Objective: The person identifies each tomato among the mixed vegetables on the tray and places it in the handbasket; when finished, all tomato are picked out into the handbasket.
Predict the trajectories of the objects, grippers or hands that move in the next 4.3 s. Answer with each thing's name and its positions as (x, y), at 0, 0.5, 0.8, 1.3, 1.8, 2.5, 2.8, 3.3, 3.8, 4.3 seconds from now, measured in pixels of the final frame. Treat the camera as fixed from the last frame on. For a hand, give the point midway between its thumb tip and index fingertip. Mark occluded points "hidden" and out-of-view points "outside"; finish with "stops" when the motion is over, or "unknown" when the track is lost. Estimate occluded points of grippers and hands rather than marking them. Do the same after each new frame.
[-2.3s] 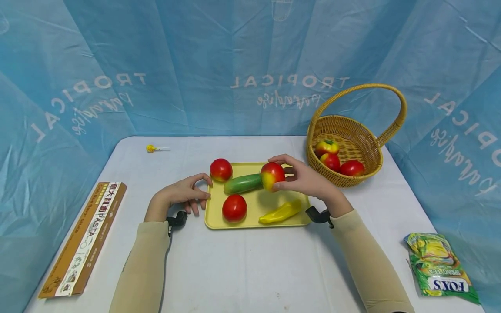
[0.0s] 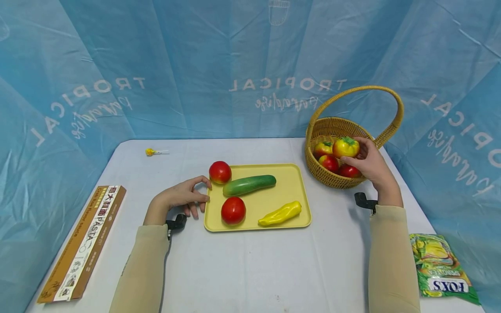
right hand: (342, 147) (347, 145) (343, 142) (316, 142) (263, 165) (228, 197) (226, 200) (224, 206) stops

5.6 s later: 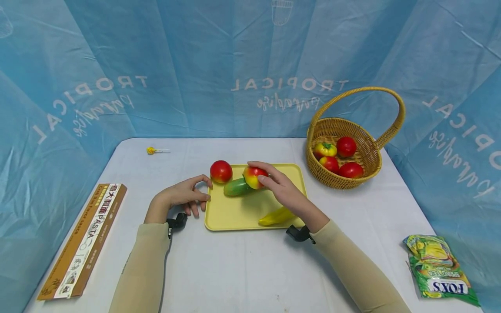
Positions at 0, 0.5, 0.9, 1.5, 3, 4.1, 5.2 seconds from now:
red and yellow tomato: (255, 177) (264, 168) (270, 167) (282, 157) (349, 146) (348, 152) (348, 151)
right hand: (248, 170) (254, 166) (264, 160) (279, 149) (344, 139) (348, 138) (285, 139)

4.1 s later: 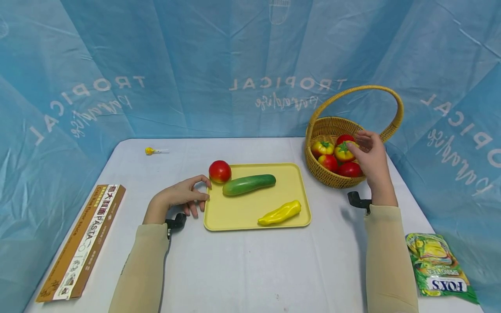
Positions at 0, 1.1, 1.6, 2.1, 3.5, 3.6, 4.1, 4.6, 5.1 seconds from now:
red and yellow tomato: (219, 172) (219, 172) (219, 172) (219, 172) (219, 172) (219, 171) (220, 166) (235, 157) (254, 150)
right hand: (346, 137) (284, 139) (241, 146) (220, 154) (209, 168) (210, 168) (211, 162) (225, 151) (245, 148)

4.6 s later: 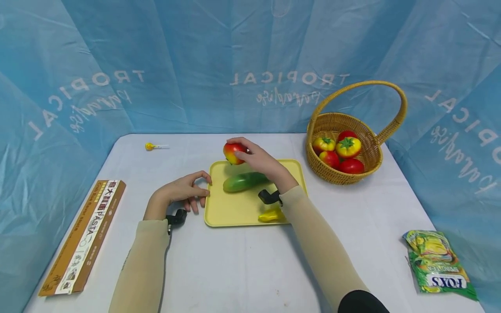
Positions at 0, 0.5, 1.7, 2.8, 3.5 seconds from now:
red and yellow tomato: (236, 153) (255, 147) (293, 151) (338, 139) (343, 143)
right hand: (225, 147) (245, 145) (287, 150) (331, 135) (338, 139)

